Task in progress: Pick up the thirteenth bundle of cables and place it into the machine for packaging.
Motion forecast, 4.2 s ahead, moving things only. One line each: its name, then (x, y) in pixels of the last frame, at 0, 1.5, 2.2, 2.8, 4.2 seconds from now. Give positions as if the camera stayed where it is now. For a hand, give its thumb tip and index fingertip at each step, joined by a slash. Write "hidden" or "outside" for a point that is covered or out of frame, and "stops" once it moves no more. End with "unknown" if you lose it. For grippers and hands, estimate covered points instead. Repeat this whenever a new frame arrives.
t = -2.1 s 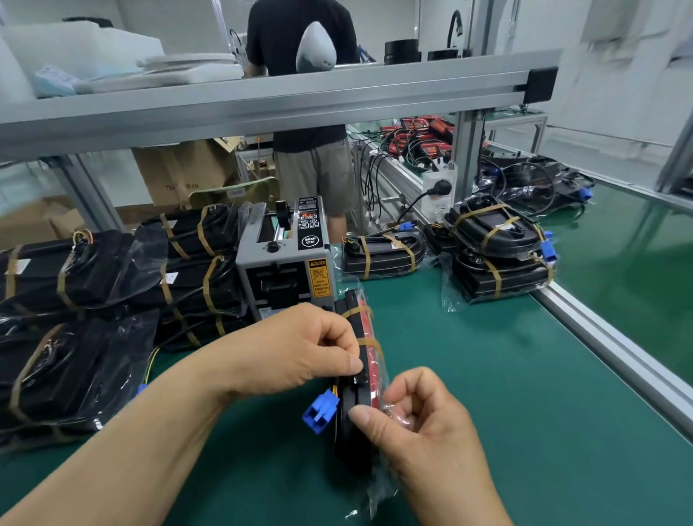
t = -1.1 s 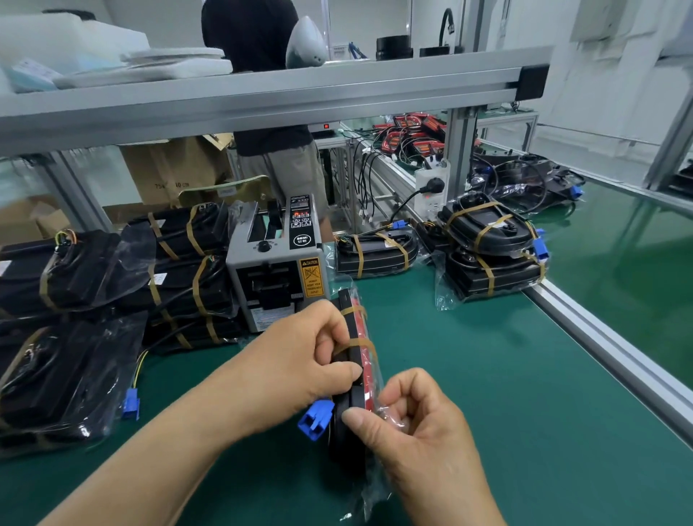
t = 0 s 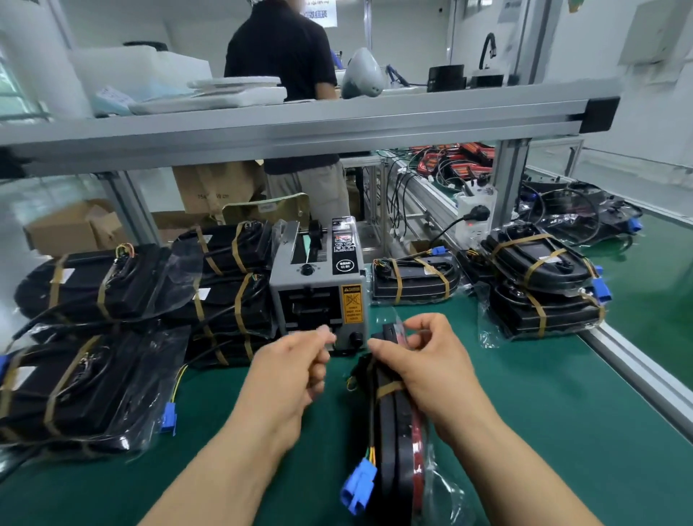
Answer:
black banded cable bundle in plastic with blue connector: (394, 434) (406, 423) (407, 424) (397, 423) (399, 423)
left hand: (330, 327)/(339, 340) (404, 329)/(401, 335) (395, 324)/(399, 335) (389, 328)/(389, 332) (401, 330)/(403, 332)
right hand: (366, 338)/(401, 322) (380, 338)/(414, 323) (383, 340)/(407, 334) (380, 336)/(394, 343) (372, 344)/(416, 311)

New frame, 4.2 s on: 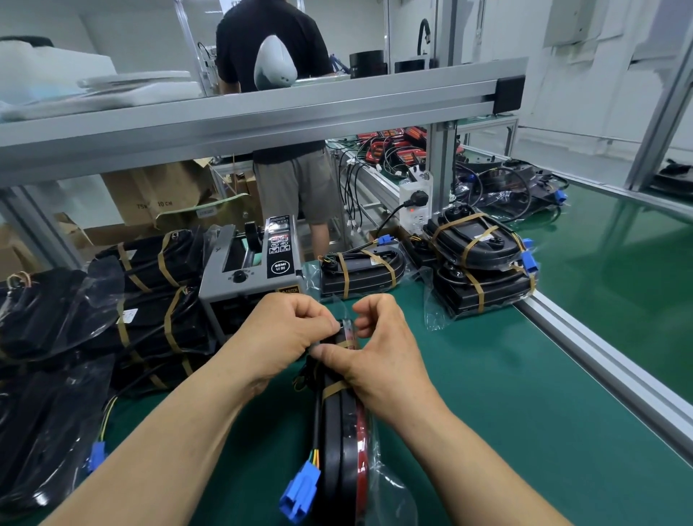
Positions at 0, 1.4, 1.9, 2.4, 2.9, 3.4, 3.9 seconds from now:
black banded cable bundle in plastic with blue connector: (341, 423) (334, 439) (332, 403) (328, 414) (327, 421) (330, 419) (330, 416)
left hand: (340, 327)/(340, 329) (336, 341)/(337, 336) (248, 314)/(253, 320) (249, 305)/(246, 316) (332, 351)/(323, 364) (342, 345)/(330, 362) (340, 343)/(328, 361)
right hand: (306, 346)/(351, 306) (298, 383)/(290, 360) (305, 422)/(348, 312) (358, 381)/(349, 319) (387, 370)/(349, 328) (386, 383)/(349, 325) (384, 382)/(348, 325)

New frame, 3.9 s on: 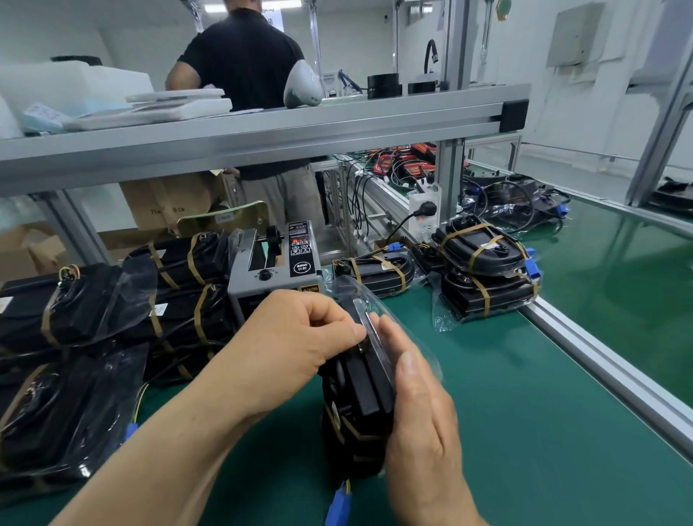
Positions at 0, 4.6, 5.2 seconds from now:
black banded cable bundle in plastic with blue connector: (358, 390) hidden (359, 438)

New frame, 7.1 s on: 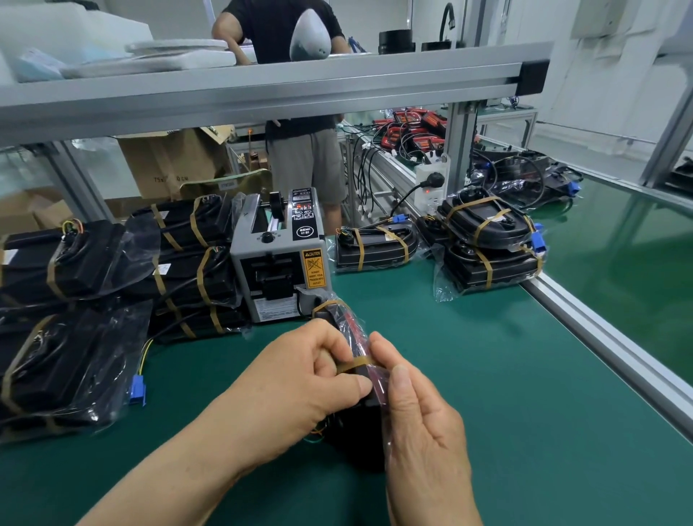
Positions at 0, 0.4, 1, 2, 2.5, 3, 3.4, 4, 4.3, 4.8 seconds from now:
black banded cable bundle in plastic with blue connector: (355, 386) (352, 386) (351, 379) (347, 364) (341, 367) stops
left hand: (373, 379)/(353, 370) (382, 392)/(357, 362) (380, 406)/(342, 371) (379, 392)/(348, 364) (277, 286)/(290, 295) (274, 272)/(274, 271) (314, 282)/(308, 290) (341, 304)/(334, 308) (344, 304)/(335, 308) (344, 293)/(339, 297)
right hand: (385, 375)/(361, 341) (385, 369)/(366, 341) (310, 320)/(338, 293) (345, 296)/(366, 305) (353, 302)/(365, 316) (351, 301)/(364, 315) (346, 301)/(363, 314) (349, 301)/(362, 317) (349, 303)/(362, 316) (343, 300)/(364, 314)

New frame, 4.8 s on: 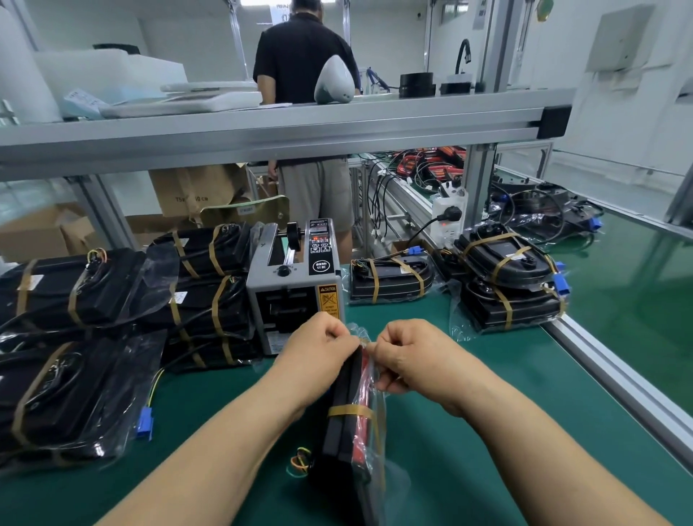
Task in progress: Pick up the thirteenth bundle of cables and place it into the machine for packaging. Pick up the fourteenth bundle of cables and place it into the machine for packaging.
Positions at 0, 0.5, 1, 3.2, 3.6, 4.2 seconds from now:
black banded cable bundle in plastic with blue connector: (351, 418) (361, 427) (378, 458) hidden (26, 370) (26, 370)
black banded cable bundle in plastic with blue connector: (390, 278) (390, 278) (390, 278) (390, 278) (390, 278) (404, 275)
left hand: (359, 334)/(353, 338) (371, 362)/(357, 333) (384, 389)/(354, 338) unknown
right hand: (359, 342)/(379, 359) (372, 347)/(383, 360) (351, 355)/(378, 369) (199, 325)/(197, 311) (410, 281)/(402, 269) (417, 264)/(433, 280)

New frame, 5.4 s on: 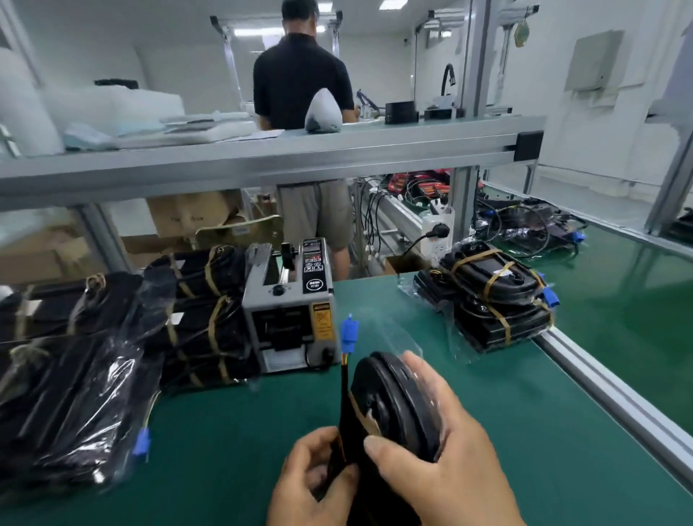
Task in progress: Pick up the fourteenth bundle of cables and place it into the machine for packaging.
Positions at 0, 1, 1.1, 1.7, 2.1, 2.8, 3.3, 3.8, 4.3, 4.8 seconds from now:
black banded cable bundle in plastic with blue connector: (390, 434) (372, 430) (373, 431) (360, 438) (363, 439) (361, 440) (358, 441) (357, 443) (353, 444) (347, 447)
left hand: (354, 474)/(344, 438) (282, 323)/(284, 326) (280, 325)/(279, 327) (370, 363)/(356, 370) (363, 363)/(350, 368) (363, 366)/(352, 371) (360, 369)/(350, 375) (357, 370)/(342, 381) (351, 379)/(344, 373) (346, 375)/(340, 378)
right hand: (368, 466)/(391, 353) (350, 450)/(377, 357) (354, 453)/(379, 357) (330, 464)/(354, 350) (332, 460)/(356, 347) (330, 456)/(359, 342) (325, 458)/(355, 344) (328, 465)/(354, 345) (324, 470)/(350, 344) (308, 463)/(350, 343)

